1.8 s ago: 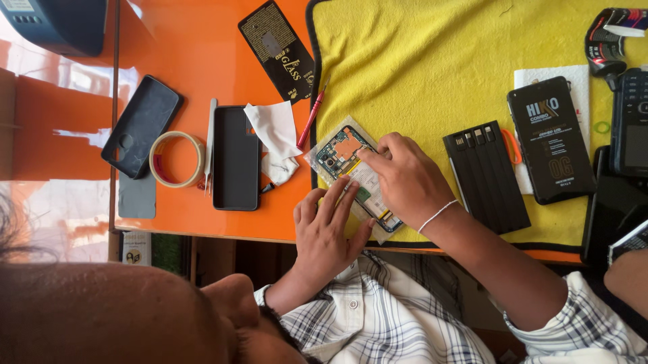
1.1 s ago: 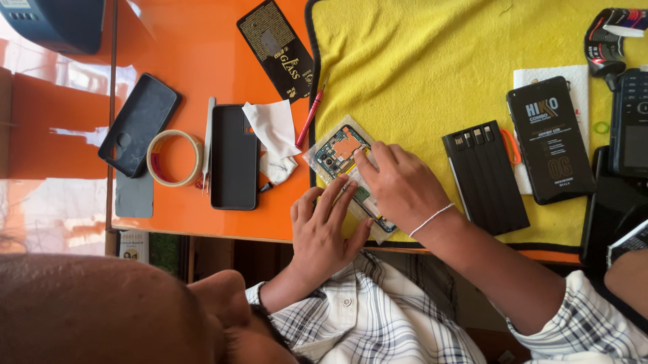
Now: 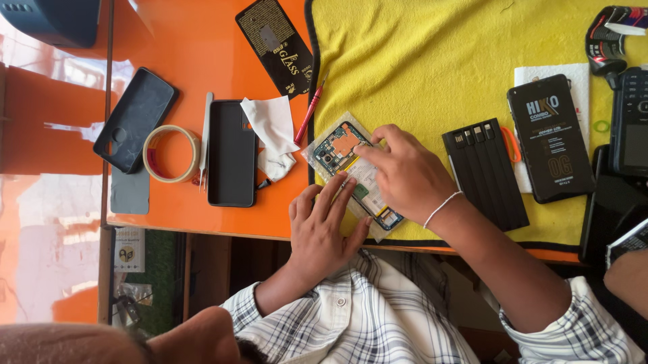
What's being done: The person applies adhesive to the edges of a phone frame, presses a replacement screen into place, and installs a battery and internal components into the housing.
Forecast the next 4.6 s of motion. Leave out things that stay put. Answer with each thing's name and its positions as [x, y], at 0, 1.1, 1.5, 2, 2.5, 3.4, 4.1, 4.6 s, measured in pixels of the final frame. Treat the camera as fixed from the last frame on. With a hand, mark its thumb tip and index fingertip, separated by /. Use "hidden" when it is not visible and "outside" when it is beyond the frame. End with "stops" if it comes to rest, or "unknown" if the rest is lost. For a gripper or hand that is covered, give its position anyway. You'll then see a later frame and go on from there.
opened smartphone with exposed battery: [358, 175] [367, 172] [367, 171] [362, 170] [359, 166] [353, 161] [375, 173] [366, 176]
left hand: [366, 217]/[351, 179] [352, 216]/[352, 183] [357, 221]/[353, 181] [361, 224]/[361, 185] [365, 226]/[359, 186] [370, 224]/[362, 193] [371, 211]/[367, 183] [379, 214]/[377, 192]
right hand: [381, 167]/[361, 150] [369, 221]/[369, 194] [362, 235]/[370, 192] [379, 196]/[393, 161] [359, 182]/[377, 150] [344, 188]/[362, 146] [435, 202]/[434, 186] [417, 204]/[419, 187]

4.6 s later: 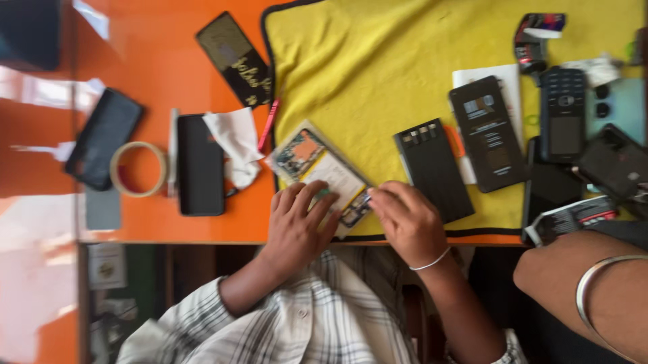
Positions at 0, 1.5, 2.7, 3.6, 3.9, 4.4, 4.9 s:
opened smartphone with exposed battery: [324, 178] [319, 175] [316, 174] stops
left hand: [339, 213]/[336, 192] [332, 223]/[349, 197] [335, 225]/[356, 196] [338, 223]/[356, 196] [344, 231]/[354, 195] [355, 241]/[352, 200] [356, 243]/[350, 205]
right hand: [374, 202]/[374, 186] [362, 206]/[366, 190] [387, 217]/[368, 194] [365, 181]/[366, 178] [362, 186]/[365, 184] stops

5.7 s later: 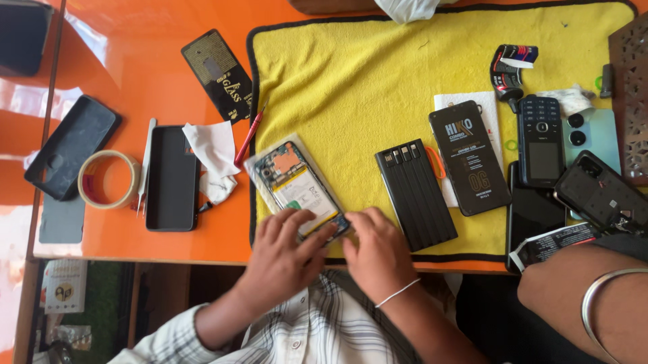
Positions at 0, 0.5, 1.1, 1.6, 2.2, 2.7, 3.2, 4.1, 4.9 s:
opened smartphone with exposed battery: [300, 193] [288, 191] [290, 195] [287, 196] [287, 196] [287, 197] [282, 197] stops
red precision screwdriver: [249, 139] [249, 139] [237, 156] [333, 173] [333, 190] [329, 183] [319, 182] [311, 238] [315, 240]
clear bubble wrap sleeve: [250, 171] [252, 151] [245, 155] stops
left hand: [322, 250]/[332, 222] [291, 256]/[308, 233] [294, 255]/[307, 234] [293, 258]/[308, 237] [294, 259]/[305, 238] [293, 262]/[304, 240] [292, 259]/[301, 237] stops
right hand: [348, 239]/[348, 215] [318, 164]/[305, 156] [244, 132]/[248, 134] [327, 177]/[328, 169] [328, 201]/[342, 156] [325, 192]/[335, 150] [317, 191]/[323, 154] [318, 238]/[314, 232] [321, 242]/[310, 227]

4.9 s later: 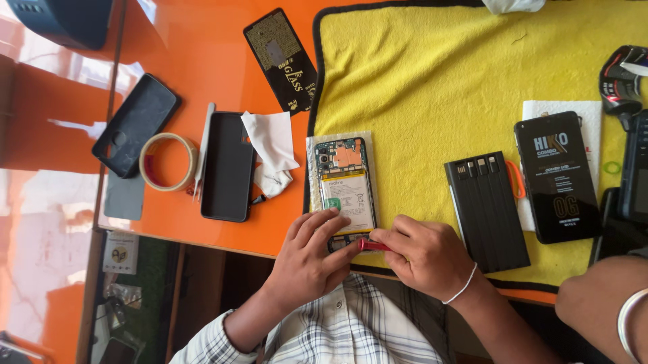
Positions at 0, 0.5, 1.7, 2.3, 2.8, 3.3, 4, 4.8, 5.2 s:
red precision screwdriver: [377, 247] [376, 245] [380, 241] [383, 237] [376, 235] [370, 224] [410, 214] [414, 267] [414, 268]
right hand: [384, 250]/[374, 234] [385, 250]/[376, 233] [387, 247]/[374, 234] [389, 242]/[375, 230] [381, 242]/[372, 229] [378, 235]/[378, 229] [392, 224]/[388, 214] [401, 265]/[407, 255] [399, 264]/[406, 257]

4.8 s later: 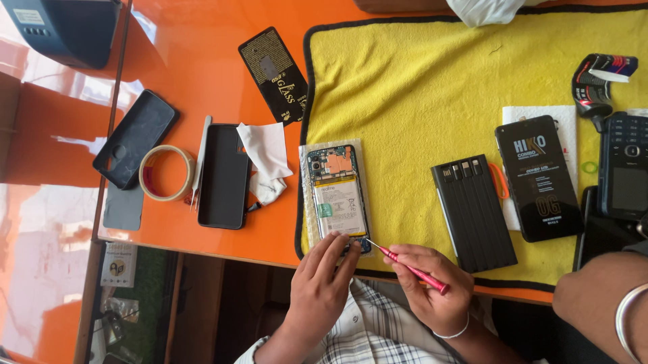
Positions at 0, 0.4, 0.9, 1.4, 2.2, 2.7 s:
red precision screwdriver: [410, 267] [410, 268] [409, 257] [409, 255] [410, 256] [423, 252]
left hand: [344, 265]/[356, 243] [345, 266]/[356, 242] [344, 266]/[356, 242] [343, 266]/[353, 243] [343, 274]/[360, 241] [355, 275]/[359, 241]
right hand: [397, 265]/[402, 256] [395, 265]/[401, 257] [395, 252]/[399, 246] [392, 252]/[399, 246] [392, 253]/[398, 246] [410, 249]/[411, 242]

